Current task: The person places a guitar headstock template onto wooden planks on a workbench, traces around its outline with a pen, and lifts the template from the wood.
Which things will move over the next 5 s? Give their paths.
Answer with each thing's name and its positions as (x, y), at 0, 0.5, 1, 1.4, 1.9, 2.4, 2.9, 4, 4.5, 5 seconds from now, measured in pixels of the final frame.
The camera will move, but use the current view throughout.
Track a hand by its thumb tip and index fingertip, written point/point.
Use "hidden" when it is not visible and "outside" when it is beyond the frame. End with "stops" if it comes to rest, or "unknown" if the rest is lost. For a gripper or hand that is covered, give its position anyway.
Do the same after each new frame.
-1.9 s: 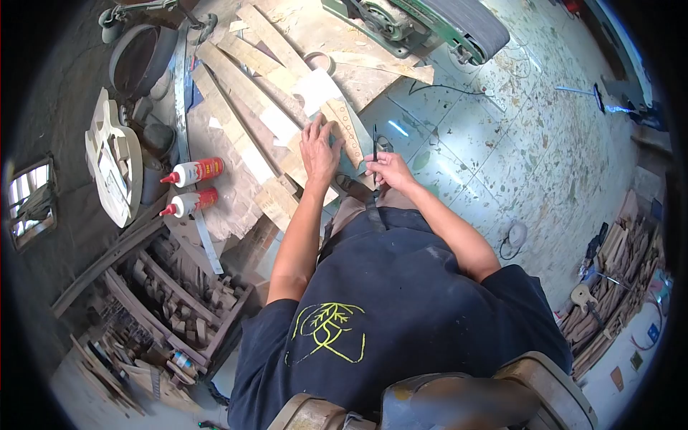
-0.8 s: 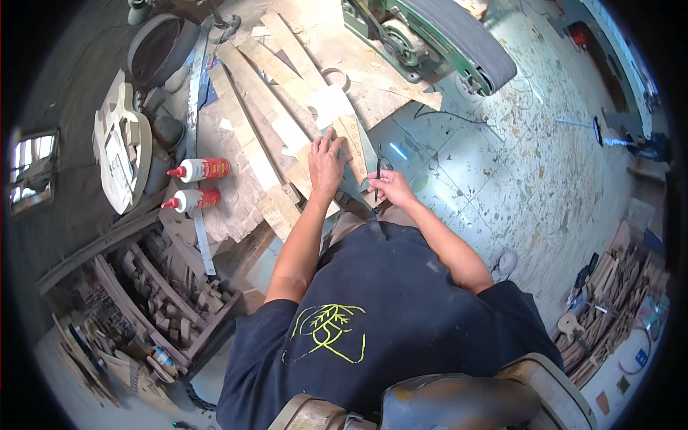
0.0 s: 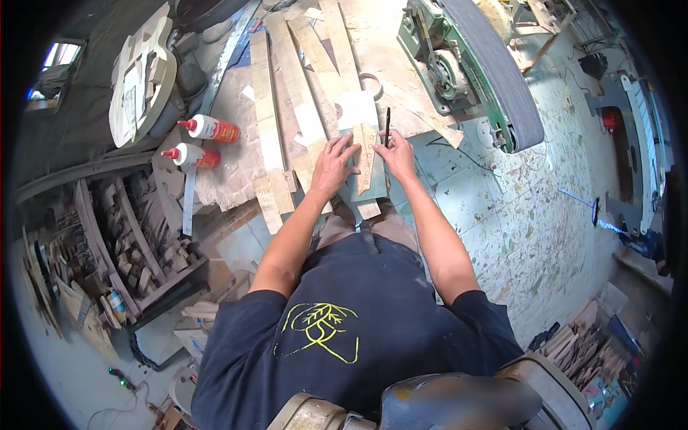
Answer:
black pen: (387, 129) (384, 130) (384, 129) (387, 127) (403, 136) (402, 147) (399, 148) (379, 207) (365, 212) (359, 216)
right hand: (375, 147)/(382, 136) (373, 148)/(380, 133) (373, 148)/(379, 133) (378, 143)/(383, 135) (393, 134)/(392, 135) (394, 144)/(392, 139) (391, 146)/(390, 139) (373, 205)/(373, 196) (361, 209)/(362, 201) (355, 213)/(355, 205)

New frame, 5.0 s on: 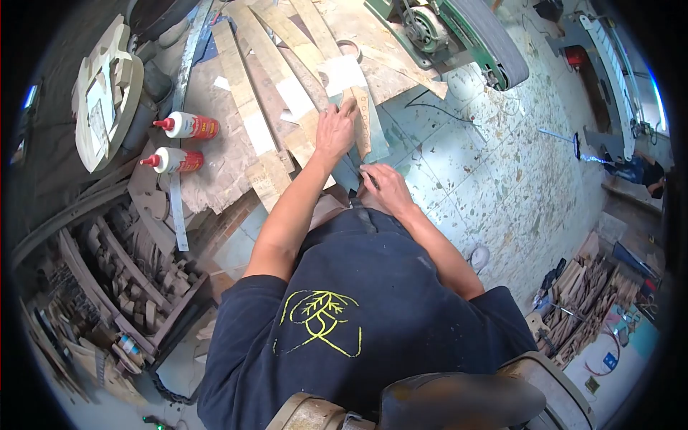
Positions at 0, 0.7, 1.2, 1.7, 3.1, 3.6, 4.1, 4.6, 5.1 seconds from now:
black pen: (371, 178) (361, 141) (365, 147) (423, 114) (348, 137) (333, 107) (329, 99) (337, 73) (350, 70)
left hand: (349, 130)/(357, 108) (350, 131)/(357, 109) (345, 125)/(355, 109) (368, 128)/(360, 118) (401, 150)/(372, 136) (400, 148)/(373, 135) (398, 148)/(372, 135) stops
right hand: (366, 176)/(364, 168) (356, 147)/(369, 151) (358, 148)/(358, 146) (410, 112)/(407, 116) (347, 139)/(343, 135) (336, 109)/(334, 106) (331, 98)/(330, 96) (336, 75)/(337, 72) (349, 71)/(348, 70)

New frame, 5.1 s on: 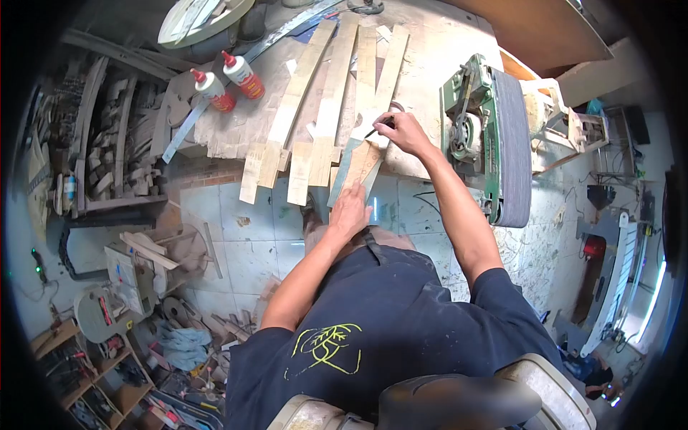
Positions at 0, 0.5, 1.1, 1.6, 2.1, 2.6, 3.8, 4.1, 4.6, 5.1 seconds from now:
black pen: (378, 127) (394, 133) (400, 149) (406, 161) (381, 186) (347, 228) (360, 215) (357, 222) (385, 177) (397, 162)
left hand: (370, 209)/(361, 186) (367, 204)/(361, 186) (359, 180)/(358, 177) (359, 181)/(362, 173) (349, 176)/(357, 172) (355, 169)/(361, 155) stops
right hand: (377, 126)/(378, 126) (392, 131)/(393, 131) (398, 150)/(396, 145) (404, 162)/(402, 156) (380, 186)/(384, 186) (346, 224)/(349, 223) (357, 214)/(361, 209) (353, 221)/(356, 218) (383, 173)/(385, 177) (396, 160)/(397, 159)

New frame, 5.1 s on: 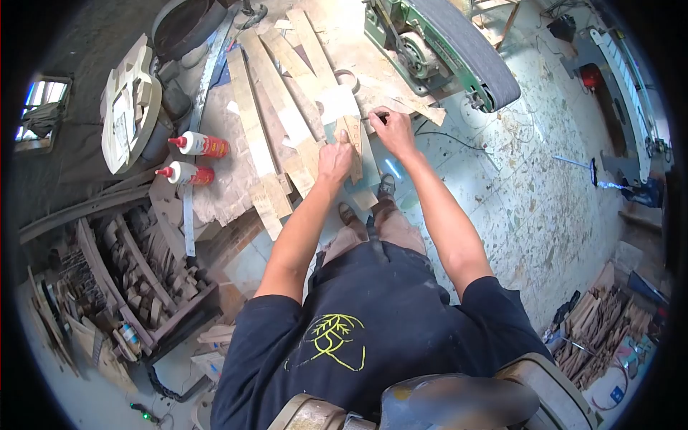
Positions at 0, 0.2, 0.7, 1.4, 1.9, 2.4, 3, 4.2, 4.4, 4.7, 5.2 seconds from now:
black pen: (374, 117) (376, 146) (373, 201) (362, 210) (358, 209) (365, 198) (361, 189) (409, 162) (419, 165) (416, 162) (379, 160)
left hand: (346, 147)/(340, 132) (351, 147)/(341, 132) (347, 148)/(342, 132) (347, 144)/(340, 136) (347, 143)/(341, 135) (345, 142)/(341, 133) (347, 144)/(344, 140) (362, 160)/(357, 158) (367, 160)/(359, 156) (374, 163)/(361, 156) (374, 158)/(369, 147)
right hand: (372, 116)/(373, 115) (371, 144)/(371, 140) (368, 199)/(369, 193) (357, 210)/(358, 203) (355, 209)/(357, 205) (361, 199)/(362, 194) (356, 191)/(356, 188) (406, 160)/(406, 160) (414, 163)/(415, 160) (413, 161)/(414, 159) (372, 164)/(373, 158)

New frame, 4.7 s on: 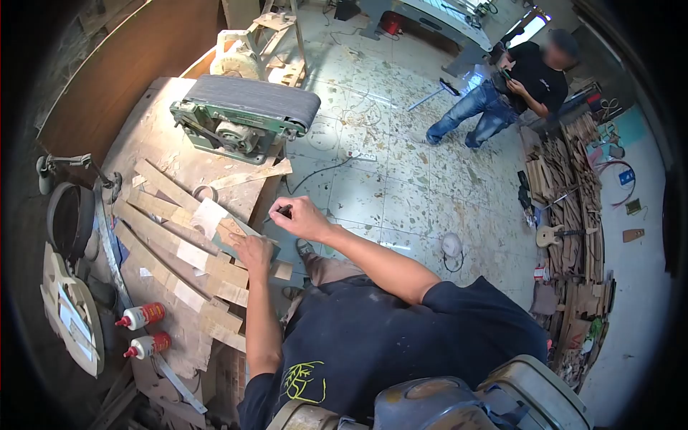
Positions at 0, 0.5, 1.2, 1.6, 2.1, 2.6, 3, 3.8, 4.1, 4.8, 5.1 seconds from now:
black pen: (276, 214) (252, 234) (228, 255) (231, 269) (238, 264) (242, 266) (211, 249) (200, 230) (193, 223) (207, 208) (212, 202)
left hand: (263, 239)/(251, 241) (261, 235)/(252, 231) (265, 238)/(254, 230) (264, 236)/(251, 229) (267, 233)/(251, 228) (265, 235)/(252, 229) (260, 238)/(249, 238) stops
right hand: (273, 215)/(274, 213) (249, 240)/(248, 236) (225, 260)/(228, 255) (229, 273)/(233, 263) (237, 268)/(237, 260) (243, 270)/(243, 261) (210, 252)/(210, 247) (195, 233)/(200, 223) (189, 224)/(193, 218) (204, 209)/(208, 205) (209, 203)/(213, 200)

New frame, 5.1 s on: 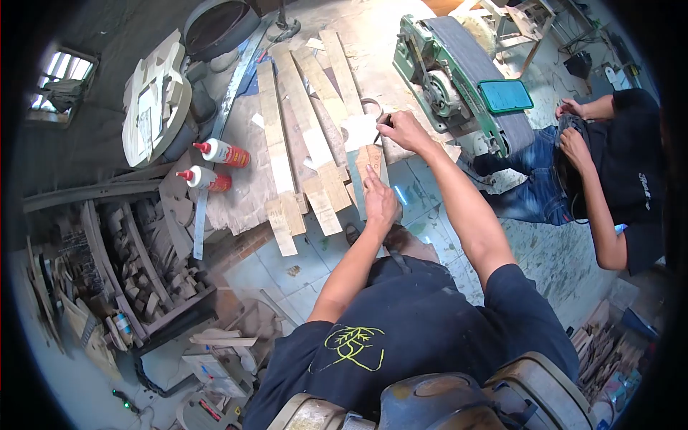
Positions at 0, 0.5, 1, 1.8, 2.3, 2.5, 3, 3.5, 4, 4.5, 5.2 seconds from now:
wooden headstock template with holes: (370, 170) (370, 170) (370, 170) (370, 170) (370, 170) (370, 170) (368, 171) (308, 189) (292, 266) (307, 278) (331, 245)
black pen: (382, 129) (395, 148) (399, 153) (393, 193) (395, 221) (417, 226) hidden hidden hidden hidden hidden
wooden neck plank with gray-green headstock plate: (359, 128) (359, 128) (359, 128) (359, 128) (359, 128) (359, 128) (359, 128) (359, 128) (359, 128) (361, 126) (403, 123)
left hand: (390, 196)/(376, 183) (392, 196)/(376, 184) (375, 193)/(373, 180) (372, 185)/(365, 167) (372, 178)/(366, 168) (373, 188)/(370, 172) (373, 194)/(362, 161) (319, 200)/(317, 194) (304, 269)/(303, 267) (315, 281)/(316, 277) (338, 250)/(341, 244)
right hand: (379, 128)/(383, 127) (392, 146)/(392, 145) (398, 154)/(397, 149) (391, 195)/(391, 190) (392, 221)/(392, 216) (413, 223)/(414, 220) (447, 279)/(444, 280) (446, 266)/(442, 267) (388, 209)/(399, 194) (399, 201)/(400, 193) (434, 206)/(439, 195)

